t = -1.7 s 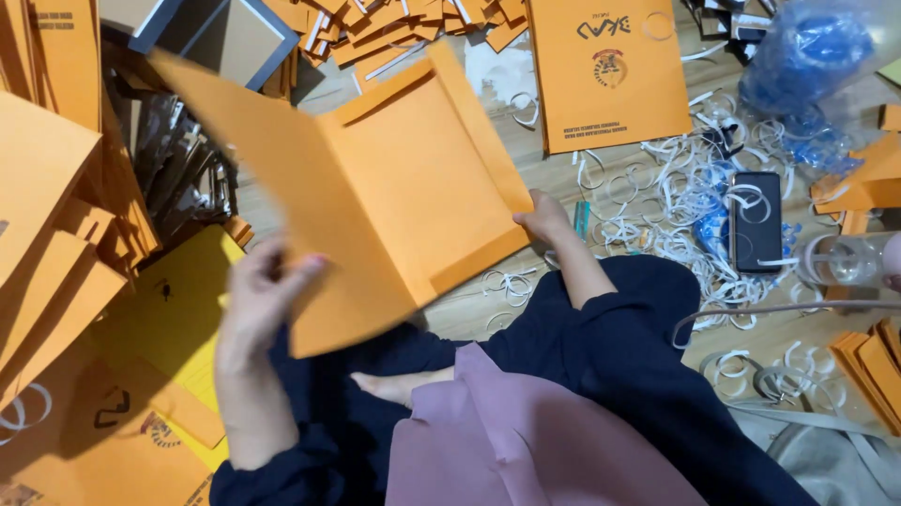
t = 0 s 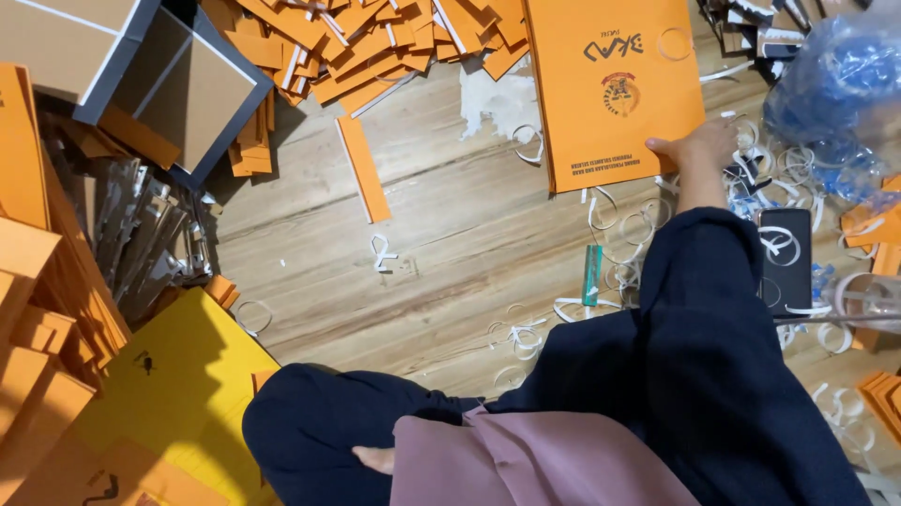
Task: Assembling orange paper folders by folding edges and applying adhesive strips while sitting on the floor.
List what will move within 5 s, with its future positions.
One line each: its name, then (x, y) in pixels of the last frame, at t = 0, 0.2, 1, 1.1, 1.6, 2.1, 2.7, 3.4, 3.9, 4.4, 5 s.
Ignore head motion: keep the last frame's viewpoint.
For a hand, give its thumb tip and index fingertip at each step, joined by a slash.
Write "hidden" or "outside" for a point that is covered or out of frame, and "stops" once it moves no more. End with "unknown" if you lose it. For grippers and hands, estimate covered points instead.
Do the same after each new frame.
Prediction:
orange paper folder: (617, 73) (617, 73) (613, 70) (615, 68) hidden hidden (450, 221) (442, 198) (444, 187) (437, 162) (443, 155)
orange adhesive paper strip: hidden hidden hidden hidden hidden hidden hidden hidden hidden (433, 38) (434, 16)

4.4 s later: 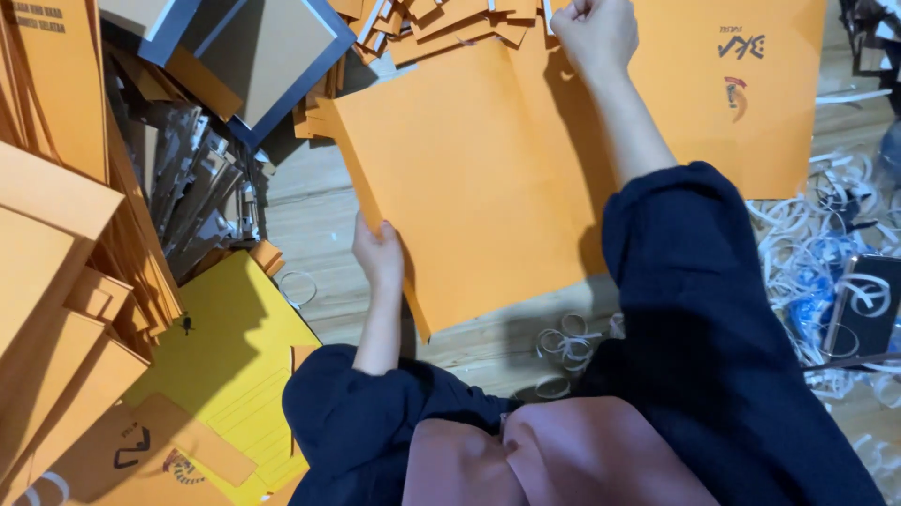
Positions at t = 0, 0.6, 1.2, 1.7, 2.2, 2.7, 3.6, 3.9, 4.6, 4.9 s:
orange paper folder: (542, 162) (553, 156) (578, 200) stops
orange adhesive paper strip: (558, 14) outside (549, 185) (514, 281) (500, 273) (516, 284) (511, 298) (513, 298) stops
left hand: (386, 227)/(368, 206) (475, 228)/(424, 190) (476, 238)/(472, 221) (473, 299)/(470, 288) (444, 290)/(440, 290) (511, 325)/(501, 302) (469, 313)/(468, 304) stops
right hand: (573, 13)/(576, 26) (557, 8)/(566, 20) (520, 249)/(524, 245) (549, 281)/(551, 270) (548, 269)/(551, 266) (516, 330)/(521, 326) (482, 355)/(480, 344) (479, 357)/(481, 347) (489, 357)/(486, 344) (494, 353)/(492, 340)

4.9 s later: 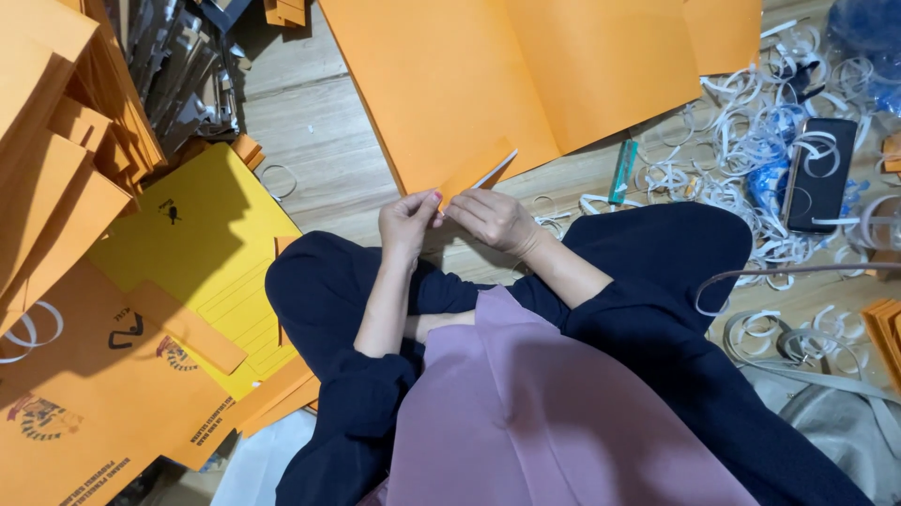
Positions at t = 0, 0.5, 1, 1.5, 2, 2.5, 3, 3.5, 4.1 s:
orange adhesive paper strip: (474, 170) (479, 165) (458, 159) (469, 164) (389, 114) (472, 82) (477, 168) (475, 177) (474, 175)
left hand: (435, 196)/(435, 193) (445, 186)/(445, 183) (414, 184)/(414, 180) (434, 186)/(434, 183) (378, 182)/(374, 179) (376, 187)/(372, 166) (417, 211)/(421, 200) (424, 200)/(415, 204) (423, 199)/(415, 206)
right hand: (450, 214)/(449, 208) (455, 207)/(456, 196) (496, 176)/(486, 172) (454, 202)/(457, 193) (635, 99)/(658, 64) (539, 110)/(536, 89) (521, 154)/(524, 148) (520, 165)/(526, 161) (524, 167)/(535, 155)

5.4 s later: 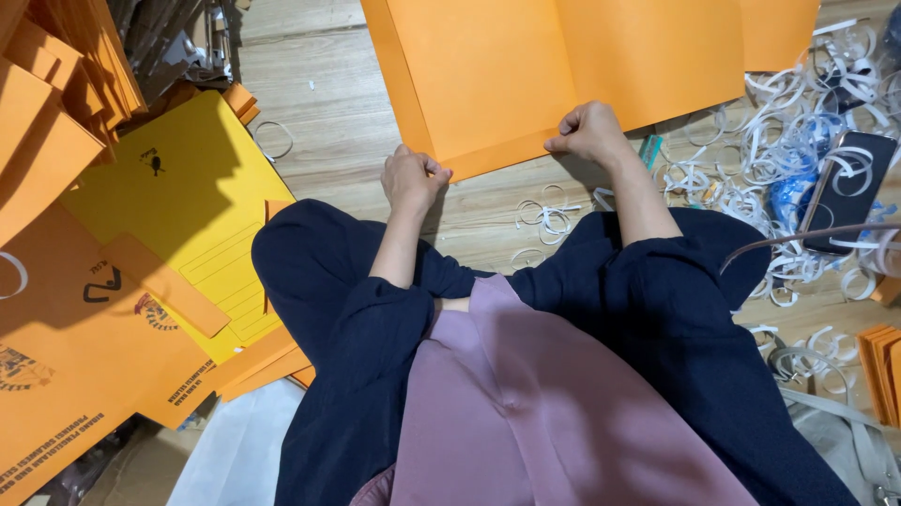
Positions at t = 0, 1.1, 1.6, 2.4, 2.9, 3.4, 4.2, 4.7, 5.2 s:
orange paper folder: (569, 59) (569, 59) (569, 59) (566, 22) (631, 50) outside (387, 39) (398, 63) (398, 63)
orange adhesive paper strip: (500, 155) (499, 153) (510, 151) (499, 155) hidden hidden outside outside outside
left hand: (447, 176)/(437, 181) (450, 178)/(436, 167) (479, 188)/(481, 168) (430, 134)/(404, 133) outside outside (463, 153)/(445, 105) (468, 148)/(448, 94) (469, 149)/(450, 95)
right hand: (552, 147)/(566, 148) (553, 150)/(566, 145) (523, 187)/(521, 158) (549, 174)/(560, 157) outside outside (527, 93)/(557, 40) outside unknown

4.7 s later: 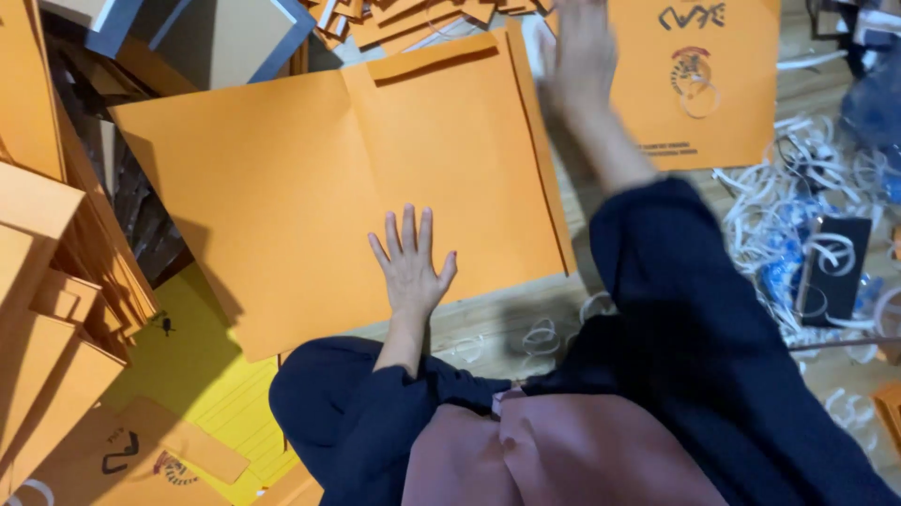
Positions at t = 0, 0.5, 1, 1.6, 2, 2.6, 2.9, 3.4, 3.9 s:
orange adhesive paper strip: hidden hidden (501, 251) (480, 254) stops
left hand: (453, 257)/(428, 213) (454, 257)/(431, 213) (452, 265)/(444, 278) (440, 281)/(437, 289) stops

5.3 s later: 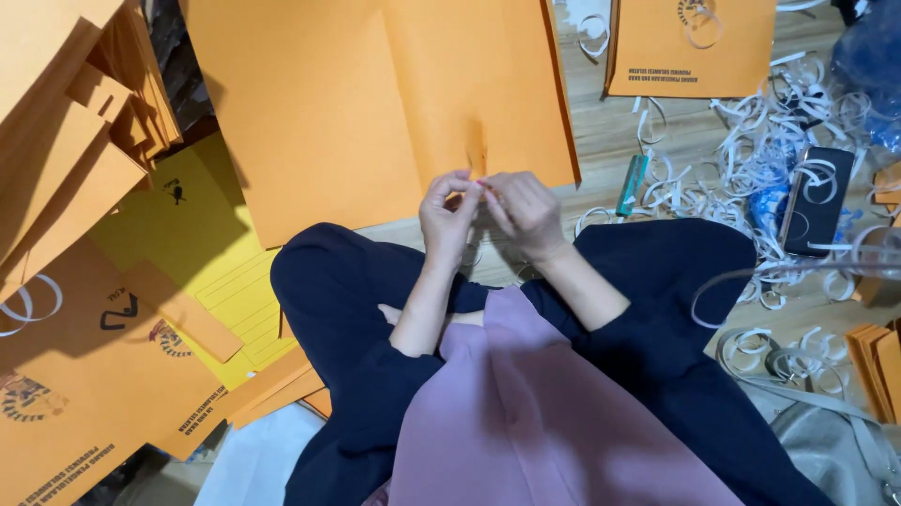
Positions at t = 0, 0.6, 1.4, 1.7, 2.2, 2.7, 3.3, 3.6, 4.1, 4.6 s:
orange adhesive paper strip: (476, 152) (511, 153) (502, 177) stops
left hand: (474, 180)/(470, 180) (461, 177)/(452, 171) (454, 199)/(442, 200) stops
right hand: (489, 191)/(487, 180) (574, 139)/(581, 135) (552, 169)/(558, 166) (552, 177)/(558, 175) stops

